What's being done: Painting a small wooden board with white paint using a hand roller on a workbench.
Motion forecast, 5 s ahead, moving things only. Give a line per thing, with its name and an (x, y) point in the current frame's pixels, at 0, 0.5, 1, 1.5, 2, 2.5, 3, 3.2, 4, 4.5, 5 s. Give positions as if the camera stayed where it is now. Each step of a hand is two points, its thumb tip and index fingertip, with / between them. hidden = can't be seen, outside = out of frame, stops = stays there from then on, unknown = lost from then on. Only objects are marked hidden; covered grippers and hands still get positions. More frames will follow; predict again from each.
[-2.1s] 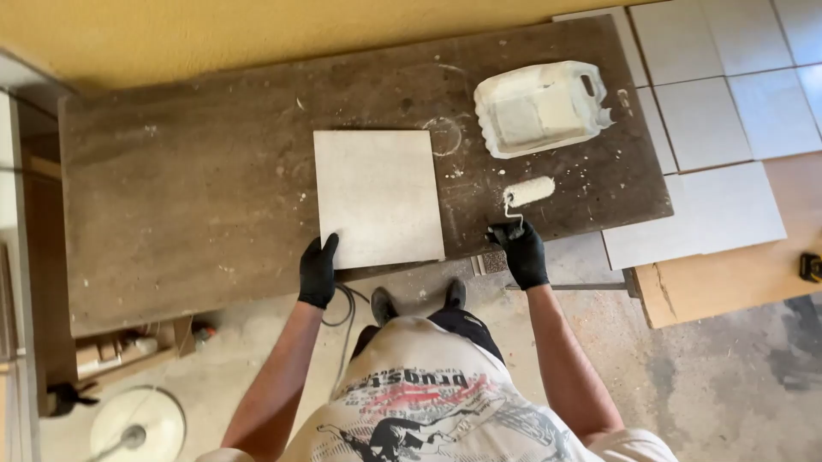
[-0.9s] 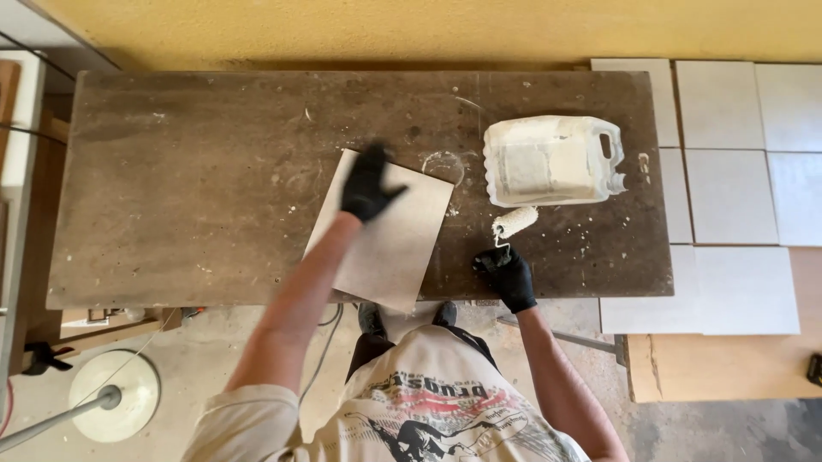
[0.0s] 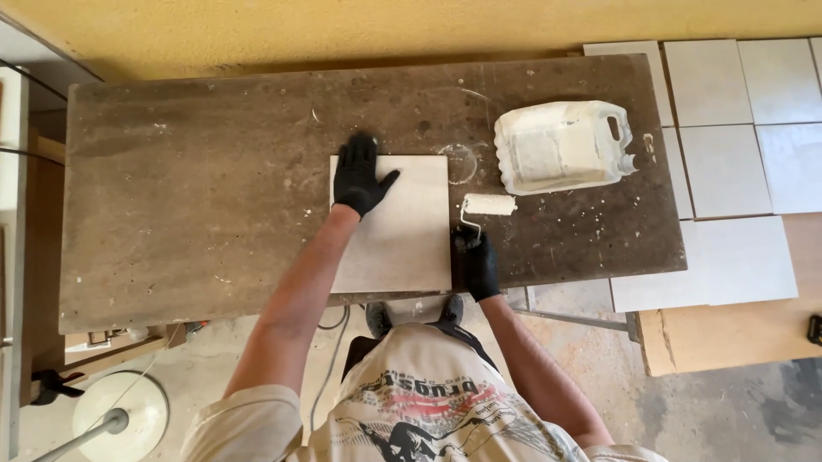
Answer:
small white paint roller: (488, 205) (484, 202) (493, 203) (591, 160) (558, 151) (531, 163) (522, 149) (545, 148) (550, 145) (574, 151) (545, 177)
left hand: (399, 175)/(372, 141) (393, 258)/(370, 218) (449, 293)/(459, 267) (510, 203)/(492, 177) (519, 175)/(497, 167) (522, 176)/(503, 165) (526, 177)/(510, 169) (523, 177)/(509, 170) (525, 181)/(512, 170) stops
right hand: (451, 230)/(462, 233) (454, 230)/(461, 234) (474, 233)/(480, 231) (594, 202)/(602, 185) (585, 170)/(583, 162) (565, 161)/(564, 156) (556, 147)/(555, 142) (575, 142)/(577, 136) (587, 153)/(586, 148) (594, 169)/(591, 163) (562, 186)/(561, 191)

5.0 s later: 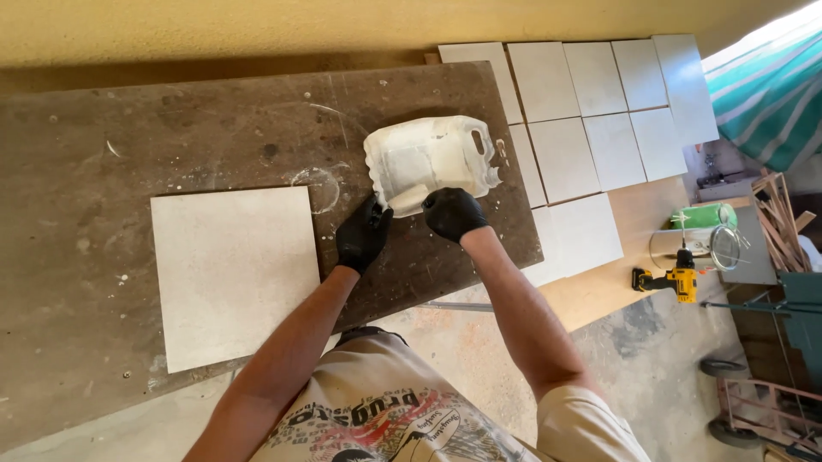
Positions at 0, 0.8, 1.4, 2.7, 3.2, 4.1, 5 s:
small white paint roller: (408, 199) (405, 159) (447, 184) (427, 168) (399, 171) (437, 175) (434, 168)
left hand: (393, 209)/(379, 198) (391, 211)/(376, 197) (400, 217)/(391, 185) (398, 216)/(394, 186) (396, 215)/(395, 187) stops
right hand: (426, 208)/(427, 211) (417, 181)/(416, 179) (469, 196)/(467, 191) (444, 164)/(447, 155) (423, 168)/(428, 159) (451, 166)/(455, 157) (452, 162)/(455, 155)

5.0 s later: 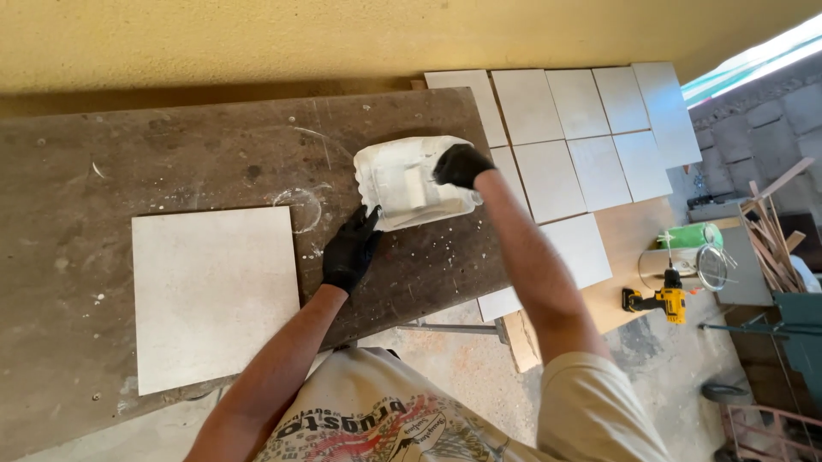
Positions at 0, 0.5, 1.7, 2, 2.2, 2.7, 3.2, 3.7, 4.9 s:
small white paint roller: (415, 189) (401, 190) (305, 264) (254, 233) (259, 215) (256, 212) (230, 221) (217, 222) (112, 238)
left hand: (377, 234)/(380, 206) (374, 233)/(377, 205) (203, 373)/(154, 316) (211, 389)/(160, 320) (209, 387)/(164, 319) (209, 389)/(167, 318) (206, 390)/(165, 318) (200, 391)/(162, 320) (198, 390)/(160, 321)
right hand: (433, 183)/(436, 176) (426, 188)/(428, 179) (336, 301)/(340, 278) (298, 242)/(287, 226) (294, 214)/(292, 205) (294, 207)/(290, 197) (267, 221)/(262, 212) (247, 221)/(255, 210) (134, 230)/(153, 218)

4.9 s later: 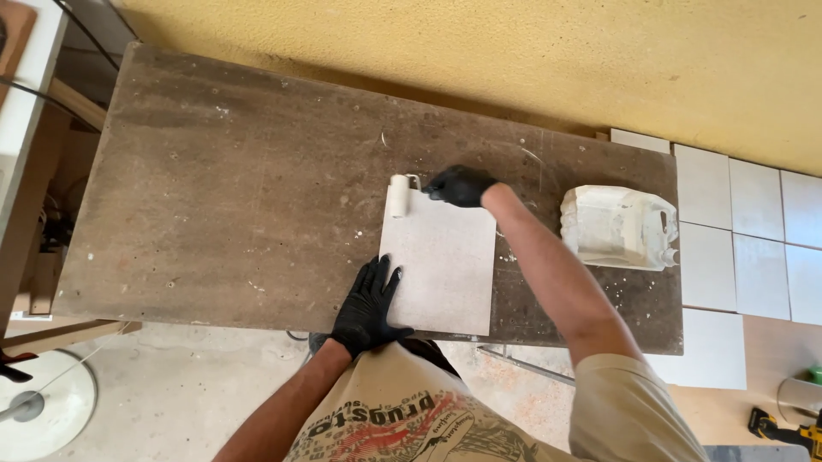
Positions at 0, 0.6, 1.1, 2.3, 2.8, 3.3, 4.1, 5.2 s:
small white paint roller: (399, 196) (482, 211) (497, 214) (484, 318) (461, 319) (425, 318) (638, 236) (631, 245)
left hand: (410, 335)/(399, 270) (414, 339)/(403, 270) (411, 338)/(402, 269) (388, 264)/(397, 242) (387, 266)/(396, 240) (388, 266)/(399, 243) (589, 277)/(591, 233) (571, 263)/(573, 236)
right hand: (423, 196)/(426, 190) (510, 217)/(509, 206) (527, 220)/(527, 211) (520, 329)/(516, 320) (487, 331)/(482, 323) (459, 327)/(451, 317) (657, 228)/(660, 229) (636, 232)/(636, 232)

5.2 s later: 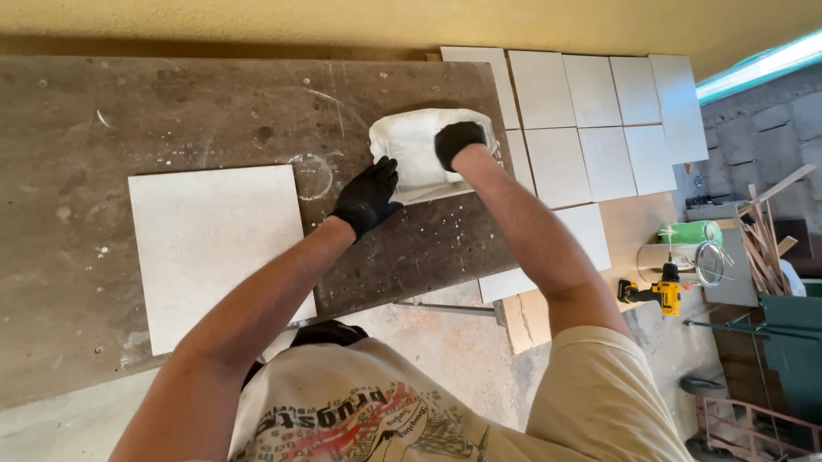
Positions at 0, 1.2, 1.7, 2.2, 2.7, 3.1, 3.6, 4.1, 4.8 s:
small white paint roller: (451, 168) (396, 156) (415, 169) (354, 263) (206, 318) (214, 323) (154, 338) (198, 332) (249, 318)
left hand: (399, 205)/(395, 174) (400, 204)/(390, 180) (396, 204)/(389, 184) (266, 233)/(267, 210) (169, 268)/(188, 242) (189, 260)/(201, 237) (186, 261)/(194, 236) (194, 257)/(200, 234) (188, 264)/(200, 242)
right hand: (450, 153)/(453, 153) (417, 157)/(419, 146) (439, 166)/(442, 155) (410, 267)/(390, 261) (244, 316)/(245, 311) (253, 324)/(248, 316) (198, 333)/(197, 327) (235, 331)/(236, 323) (289, 319)/(282, 313)

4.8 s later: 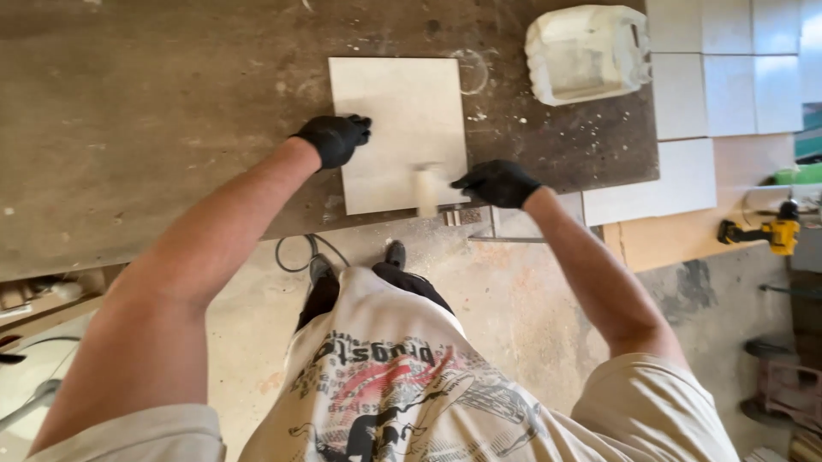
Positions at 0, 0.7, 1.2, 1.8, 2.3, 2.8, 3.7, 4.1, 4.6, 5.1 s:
small white paint roller: (426, 193) (479, 193) (463, 199) (458, 177) (459, 186) (457, 127) (451, 64) (457, 154) (460, 187) (457, 177)
right hand: (462, 195)/(455, 190) (513, 194)/(509, 186) (470, 242)/(475, 222) (454, 216)/(458, 202) (458, 223)/(460, 210) (456, 164)/(456, 152) (451, 101)/(453, 87) (459, 192)/(459, 178) (460, 230)/(463, 213) (457, 222)/(458, 206)

